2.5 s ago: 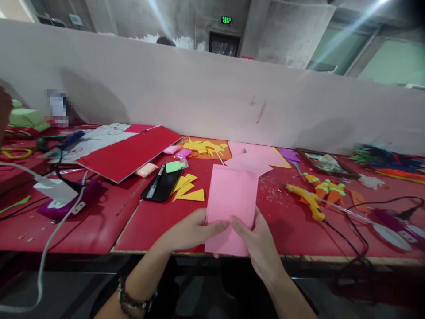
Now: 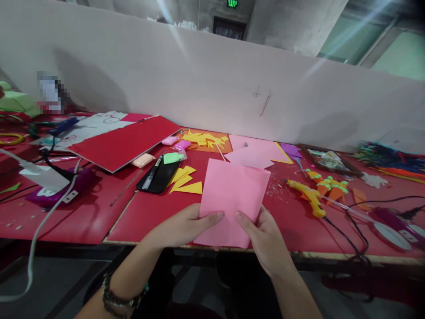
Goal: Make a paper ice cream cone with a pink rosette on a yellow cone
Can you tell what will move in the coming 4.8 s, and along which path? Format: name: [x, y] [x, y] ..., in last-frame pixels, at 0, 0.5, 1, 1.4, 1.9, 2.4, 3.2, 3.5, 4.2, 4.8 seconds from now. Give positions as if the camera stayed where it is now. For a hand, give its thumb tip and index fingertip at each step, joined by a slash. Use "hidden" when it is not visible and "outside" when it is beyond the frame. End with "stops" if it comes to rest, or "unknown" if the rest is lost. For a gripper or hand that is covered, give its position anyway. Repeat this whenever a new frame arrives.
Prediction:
pink paper sheet: [232, 203] [234, 202] [229, 205] [231, 204] [224, 213] [219, 215] [221, 225] [222, 231] [223, 221] [234, 220]
left hand: [225, 214]/[233, 218] [226, 218]/[222, 239] [226, 220]/[224, 248] [229, 219]/[228, 241] [220, 203]/[223, 205] [217, 202]/[217, 196] [217, 204]/[221, 204] [217, 205]/[220, 202] [205, 193]/[204, 199] [213, 221]/[200, 237]
right hand: [238, 212]/[234, 199] [238, 212]/[235, 198] [238, 212]/[233, 204] [239, 210]/[236, 202] [232, 218]/[227, 206] [226, 226]/[220, 214] [240, 208]/[236, 216] [246, 206]/[244, 220] [243, 204]/[250, 220] [234, 196]/[237, 203]

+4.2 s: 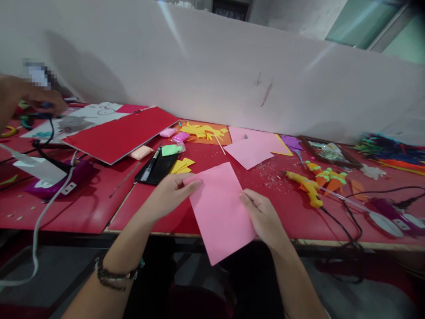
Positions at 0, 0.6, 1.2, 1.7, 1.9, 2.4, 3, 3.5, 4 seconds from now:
pink paper sheet: [221, 211] [232, 210] [232, 213] [230, 212] [228, 198] [223, 183] [227, 197] [223, 204] [224, 200]
left hand: [203, 183]/[202, 190] [212, 211]/[198, 226] [222, 211]/[216, 195] [222, 213]/[214, 187] [212, 194]/[203, 170] [218, 173]/[218, 178] [223, 192]/[224, 175] [206, 220]/[219, 219] [206, 205]/[196, 214]
right hand: [241, 195]/[247, 209] [233, 188]/[235, 194] [224, 190]/[224, 192] [224, 188]/[229, 191] [237, 180]/[237, 185] [242, 183]/[240, 185] [253, 197]/[253, 199] [254, 222]/[249, 224] [246, 207]/[253, 218]

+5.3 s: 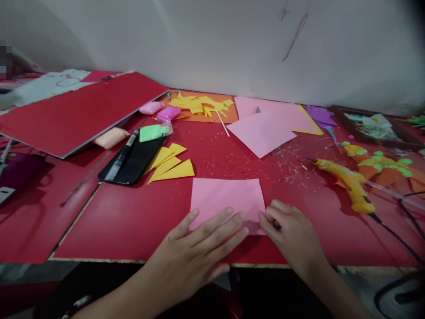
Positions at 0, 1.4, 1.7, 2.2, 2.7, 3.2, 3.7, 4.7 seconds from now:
pink paper sheet: [227, 205] [230, 210] [231, 211] [231, 213] [218, 228] [251, 264] [236, 228] [218, 258]
left hand: [223, 256]/[239, 228] [166, 281]/[193, 241] [179, 284]/[199, 240] [174, 271]/[196, 241] [201, 276]/[205, 265] unknown
right hand: [261, 213]/[271, 228] [267, 215]/[271, 225] [243, 243]/[226, 222] [273, 273]/[259, 240] [259, 277]/[247, 235] [313, 240]/[275, 204] [258, 213]/[251, 184] [237, 211]/[251, 234]

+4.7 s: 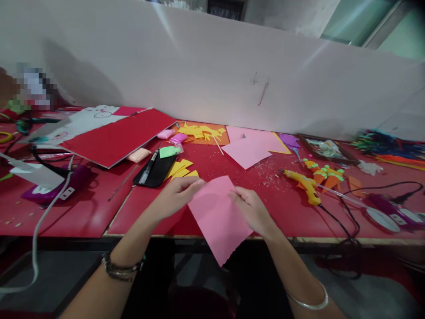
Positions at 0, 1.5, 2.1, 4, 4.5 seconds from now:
pink paper sheet: [220, 217] [215, 213] [216, 234] [216, 214] [216, 206]
left hand: [205, 186]/[209, 192] [198, 184]/[186, 197] [213, 200]/[212, 206] [226, 235]/[231, 191] [219, 212]/[222, 178]
right hand: [230, 192]/[238, 206] [251, 182]/[245, 186] [224, 198]/[229, 211] [224, 224]/[217, 194] [222, 210]/[220, 189]

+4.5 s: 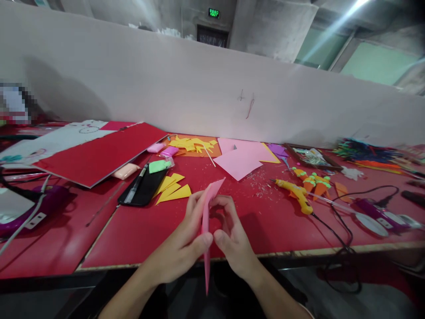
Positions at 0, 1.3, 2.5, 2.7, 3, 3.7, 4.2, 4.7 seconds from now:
pink paper sheet: [208, 226] [205, 216] [206, 220] [208, 222] [205, 225] [212, 220] [225, 214] [235, 205]
small pink paper piece: hidden hidden hidden hidden hidden hidden [178, 213] [178, 190]
left hand: [211, 232]/[213, 194] [211, 228]/[210, 217] [194, 176]/[189, 191] [197, 177]/[190, 191] [192, 177]/[185, 192] [179, 175]/[172, 189] [172, 174]/[163, 191] unknown
right hand: [213, 231]/[212, 206] [208, 240]/[215, 208] [235, 203]/[227, 207] [239, 203]/[233, 215] [230, 211]/[242, 233] [241, 202]/[248, 222] [248, 197]/[251, 215] [260, 193]/[262, 210]

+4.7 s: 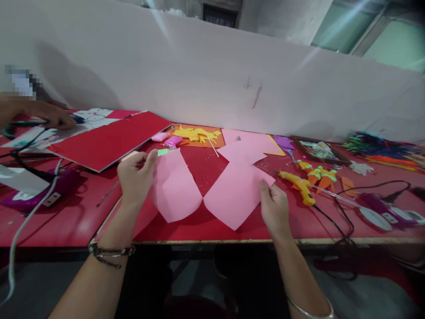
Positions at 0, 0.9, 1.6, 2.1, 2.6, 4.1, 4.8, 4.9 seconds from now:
pink paper sheet: [236, 192] [224, 208] [230, 206] [224, 196] [240, 211] [234, 210] stops
small pink paper piece: [180, 177] [180, 152] [196, 166] stops
right hand: [262, 182]/[263, 198] [252, 183]/[240, 184] [249, 184]/[242, 185] [248, 205]/[229, 199] [258, 225]/[244, 225] [229, 201]/[237, 205] stops

